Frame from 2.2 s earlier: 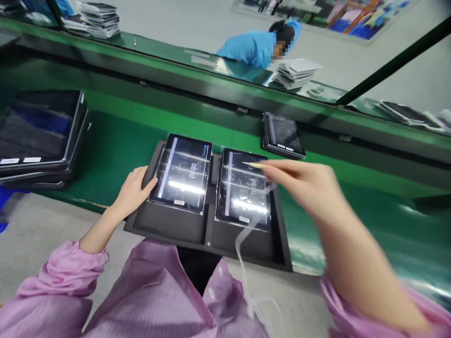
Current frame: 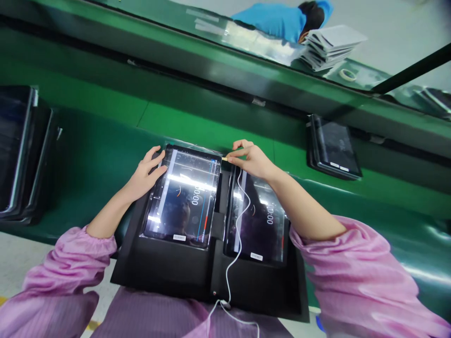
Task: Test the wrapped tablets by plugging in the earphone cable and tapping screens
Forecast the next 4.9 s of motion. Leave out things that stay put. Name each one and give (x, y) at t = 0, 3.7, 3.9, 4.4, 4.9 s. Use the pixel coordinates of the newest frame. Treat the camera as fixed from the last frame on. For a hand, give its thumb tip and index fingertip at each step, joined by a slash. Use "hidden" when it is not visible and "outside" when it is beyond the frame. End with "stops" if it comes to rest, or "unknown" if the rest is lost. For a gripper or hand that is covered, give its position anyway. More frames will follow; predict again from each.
wrapped tablet with one label: (183, 197) (190, 193) (191, 191) (191, 191) (185, 195)
wrapped tablet with one label: (258, 216) (266, 212) (266, 212) (267, 212) (262, 214)
white earphone cable: (238, 246) hidden (220, 217) (220, 218) (214, 231)
left hand: (165, 166)/(167, 152) (171, 193)/(168, 155) (171, 196)/(168, 156) (171, 190)/(168, 156) (169, 183)/(165, 155)

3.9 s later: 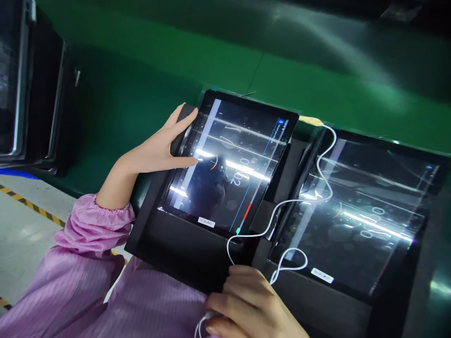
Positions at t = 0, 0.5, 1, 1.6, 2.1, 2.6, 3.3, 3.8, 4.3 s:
black foam tray: (268, 230) (268, 230) (267, 231) (241, 218) (237, 222) (245, 219) (243, 225) (251, 238) (251, 238)
wrapped tablet with one label: (229, 164) (229, 164) (219, 168) (207, 166) (208, 166) (205, 168) (211, 166) stops
wrapped tablet with one label: (359, 214) (359, 214) (342, 212) (307, 206) (302, 200) (308, 204) (319, 206) (316, 198) (316, 198)
white earphone cable: (275, 208) (275, 209) (265, 228) (235, 220) (233, 211) (237, 214) (262, 233) outside (268, 218)
left hand: (200, 166)/(201, 108) (202, 157)/(202, 108) (199, 147)/(197, 108) (192, 137)/(193, 98) (192, 134)/(193, 92) (186, 127)/(190, 98) (184, 122)/(189, 108) (262, 139)/(260, 101) (334, 163)/(332, 154)
right hand: (213, 328)/(205, 305) (213, 311)/(206, 298) (252, 300)/(239, 280) (304, 109)/(292, 109) (290, 102)/(278, 109) (288, 106)/(281, 117) unknown

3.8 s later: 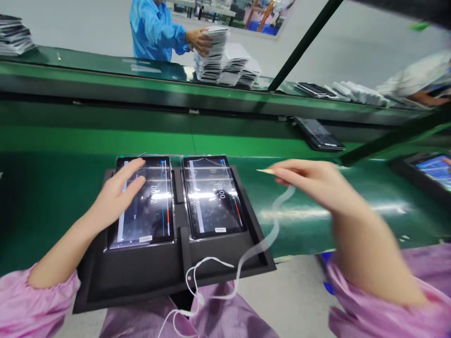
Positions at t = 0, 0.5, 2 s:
white earphone cable: (243, 258) (199, 221) (201, 231)
left hand: (144, 179)/(145, 163) (189, 177)/(189, 173) (178, 188)/(183, 185)
right hand: (274, 171)/(273, 173) (229, 152)/(230, 157) (183, 294)/(170, 277)

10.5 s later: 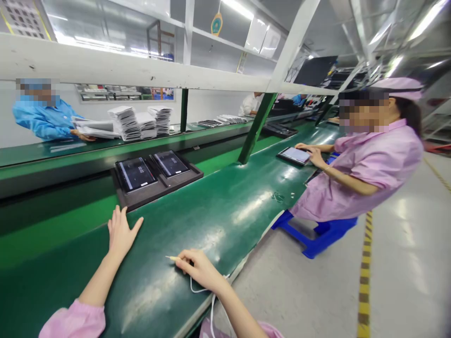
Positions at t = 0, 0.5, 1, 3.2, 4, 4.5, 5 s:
white earphone cable: (204, 291) (194, 330) outside hidden outside outside outside
wrapped tablet with two labels: hidden hidden hidden hidden hidden outside (32, 307)
left hand: (139, 217)/(127, 207) (140, 229)/(134, 223) (141, 227)/(135, 222) outside unknown
right hand: (174, 258)/(179, 266) (136, 294)/(133, 298) outside unknown

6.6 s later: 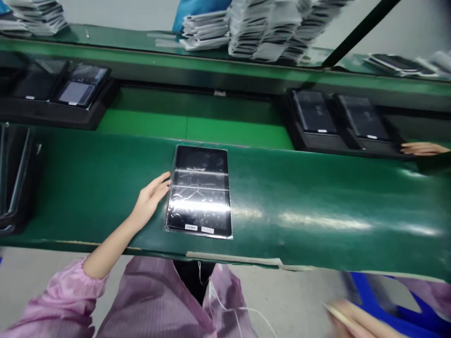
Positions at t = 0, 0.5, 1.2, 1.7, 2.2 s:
left hand: (169, 185)/(170, 175) (172, 211)/(179, 194) (203, 225)/(209, 210) (209, 215)/(204, 196) (188, 182)/(188, 174)

